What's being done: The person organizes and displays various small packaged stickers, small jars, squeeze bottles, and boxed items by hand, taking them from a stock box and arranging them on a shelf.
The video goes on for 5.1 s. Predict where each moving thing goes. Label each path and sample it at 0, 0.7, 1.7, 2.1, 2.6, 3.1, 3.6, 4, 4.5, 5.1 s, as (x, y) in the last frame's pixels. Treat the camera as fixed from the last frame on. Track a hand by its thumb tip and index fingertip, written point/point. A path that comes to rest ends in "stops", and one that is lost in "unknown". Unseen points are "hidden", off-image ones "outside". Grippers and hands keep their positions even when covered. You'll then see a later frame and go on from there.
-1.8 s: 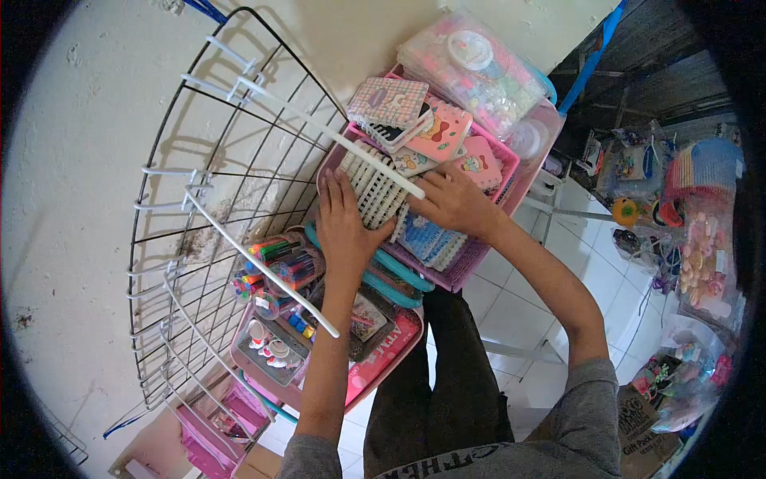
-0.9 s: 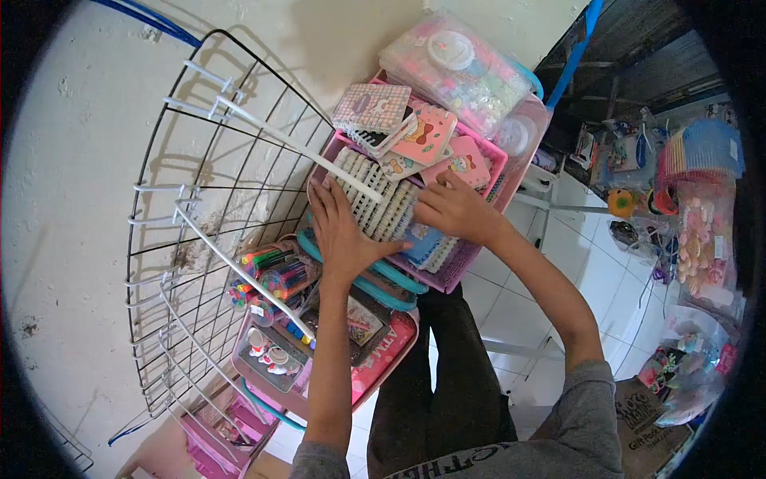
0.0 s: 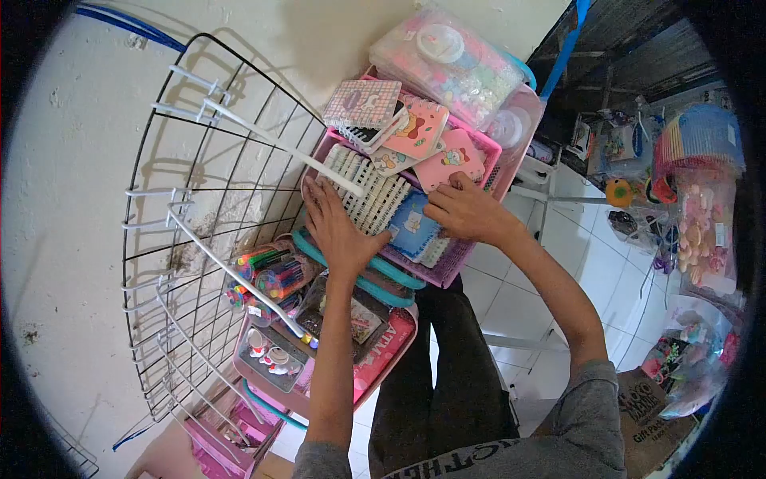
pale green spiral notebook: (434, 250) (420, 234) (422, 242) (410, 214) (410, 214) hidden hidden hidden hidden hidden
pink spiral notebook with small cartoon: (451, 159) (451, 159) (451, 159) (447, 158) (448, 157) (456, 246) (428, 236) (427, 229) (430, 230) (418, 224)
left hand: (382, 233)/(321, 178) (386, 238)/(321, 181) (396, 239)/(333, 184) (403, 245)/(335, 181) unknown
right hand: (440, 229)/(436, 213) (439, 236)/(433, 210) (433, 231)/(428, 228) (425, 212)/(426, 176) (453, 188)/(448, 167) (475, 264)/(467, 257) (435, 246)/(429, 236) (420, 246)/(419, 238) (425, 250)/(423, 243) (416, 203)/(408, 189)

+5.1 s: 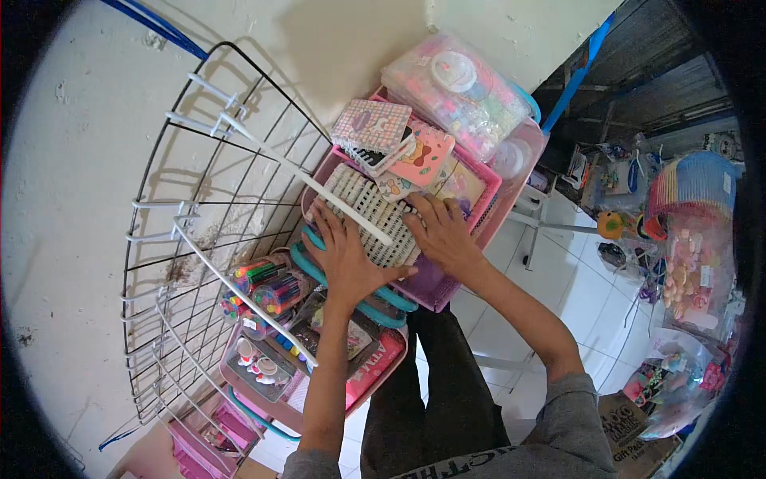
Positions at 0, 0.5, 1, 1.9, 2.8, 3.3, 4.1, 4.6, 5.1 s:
pastel checkered spiral notebook: (372, 126) (361, 124) (363, 114) (432, 272) (425, 247) (425, 251) (425, 251) hidden hidden
black planet spiral notebook: (375, 156) (375, 156) (375, 156) (375, 156) (375, 156) (377, 127) (409, 122) (461, 267) (433, 277)
right hand: (417, 229)/(410, 216) (385, 179)/(374, 121) (379, 136)/(378, 112) (459, 263)/(438, 262) (429, 250)/(413, 195) (340, 146)/(351, 99) (382, 149)/(390, 127) (488, 258)/(469, 252) (451, 262)/(438, 255)

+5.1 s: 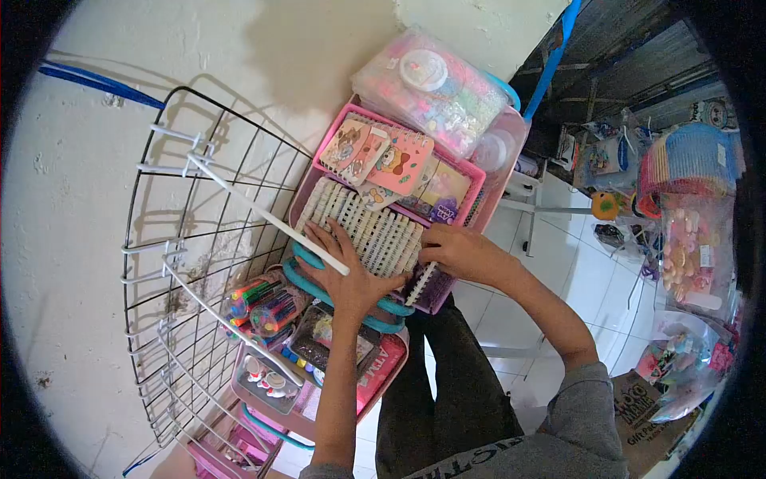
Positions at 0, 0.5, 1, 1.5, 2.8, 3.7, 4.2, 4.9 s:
black planet spiral notebook: (424, 280) (418, 275) (422, 263) (415, 263) hidden hidden hidden hidden
pink and beige cartoon spiral notebook: (357, 150) (357, 150) (357, 150) (349, 154) (428, 279) (425, 261) (425, 261) hidden
coral pink Hello Kitty notebook: (402, 160) (402, 160) (402, 160) (402, 160) (402, 160) (384, 157) (384, 161) (470, 280)
left hand: (405, 279)/(329, 221) (405, 278)/(330, 224) (424, 287)/(345, 227) (410, 287)/(341, 233) (408, 285)/(348, 233) (416, 289)/(343, 236) stops
right hand: (440, 263)/(426, 259) (422, 241)/(413, 230) (423, 231)/(405, 214) (358, 177)/(340, 145) (445, 257)/(432, 253) (418, 188)/(402, 158) (399, 186)/(406, 145) (482, 278)/(500, 250)

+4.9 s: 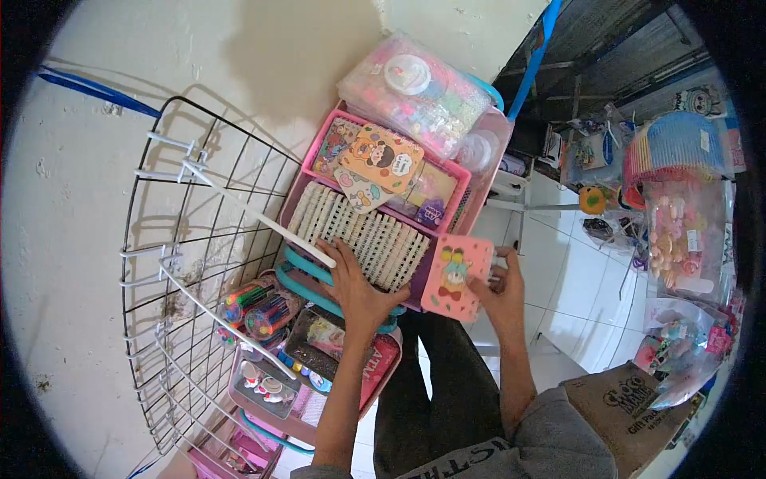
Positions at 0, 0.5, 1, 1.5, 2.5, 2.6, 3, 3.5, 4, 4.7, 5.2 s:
coral pink Hello Kitty notebook: (457, 277) (439, 276) (430, 271) (423, 264) hidden hidden hidden hidden hidden hidden hidden
orange cartoon spiral notebook: (383, 157) (383, 157) (383, 157) (374, 155) (454, 289) (446, 284) (429, 272) (429, 265) (435, 257) (435, 257) hidden
cream notebook with pastel doodles: (361, 189) (361, 189) (361, 189) (361, 189) (361, 189) (361, 189) (361, 189) (361, 189) (371, 168) (468, 279) (442, 275)
right hand: (470, 275)/(487, 247) (444, 269)/(463, 241) (428, 278)/(453, 238) (392, 171)/(398, 145) (466, 281)/(489, 265) (452, 275)/(477, 261) (429, 275)/(440, 255) (448, 258)/(444, 244) (374, 169)/(413, 173) (481, 269)/(490, 246) (456, 267)/(456, 237)

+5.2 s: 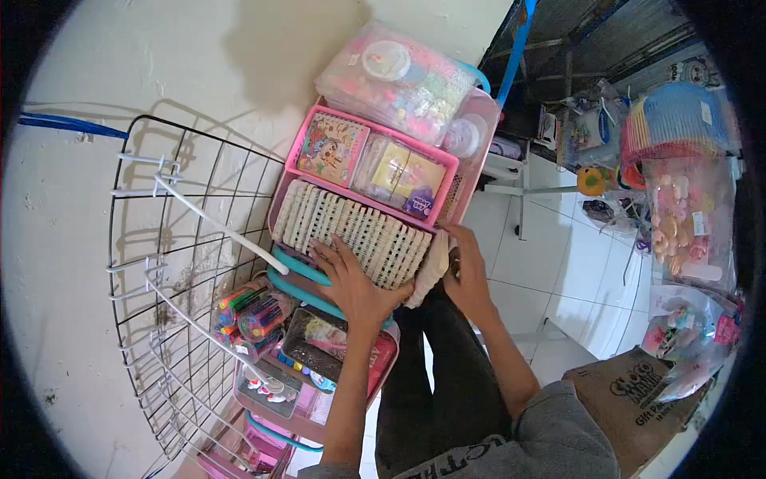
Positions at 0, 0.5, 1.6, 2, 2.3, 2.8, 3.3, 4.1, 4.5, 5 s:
yellow sticker packet with purple label: (405, 177) (405, 177) (405, 177) (405, 177) (395, 150) (400, 160) (405, 154) (408, 180) stops
right hand: (448, 259)/(445, 228) (436, 271)/(446, 238) (432, 250)/(473, 225) (389, 264)/(419, 229) (410, 182)/(408, 144) (420, 200)/(412, 183) (438, 191)/(438, 167) (497, 248)/(480, 234) (497, 341)/(493, 329) outside

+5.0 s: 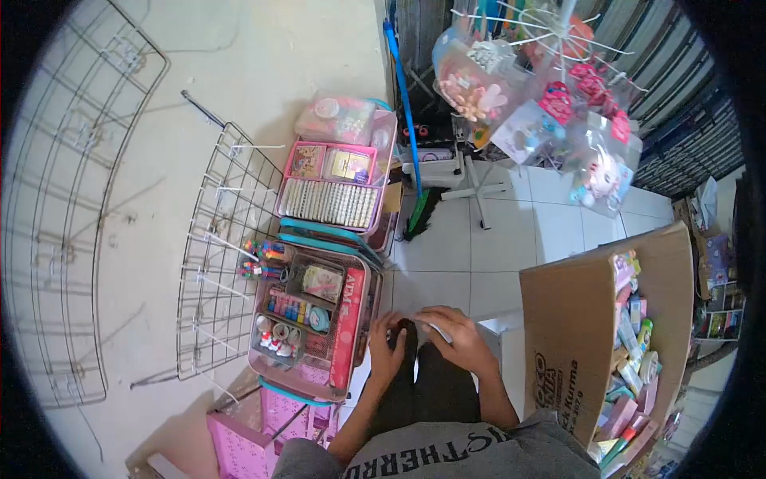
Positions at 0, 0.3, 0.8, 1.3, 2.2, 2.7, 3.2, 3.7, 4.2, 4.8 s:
pink box with bear picture: (619, 417) (619, 417) (619, 417) (619, 417) (619, 417) (642, 399) (646, 401) outside outside outside
pale pink box: hidden hidden hidden hidden (645, 462) (644, 443) (641, 424) hidden outside outside
left hand: (404, 331)/(393, 316) (417, 382)/(403, 367) (440, 443)/(434, 431) outside/(445, 473) outside (628, 449)/(643, 437) (628, 452)/(642, 442) outside outside outside
right hand: (428, 329)/(418, 315) (482, 364)/(484, 345) (484, 464)/(489, 454) outside (645, 465)/(656, 456) (628, 440)/(655, 409) (633, 433)/(654, 411) unknown

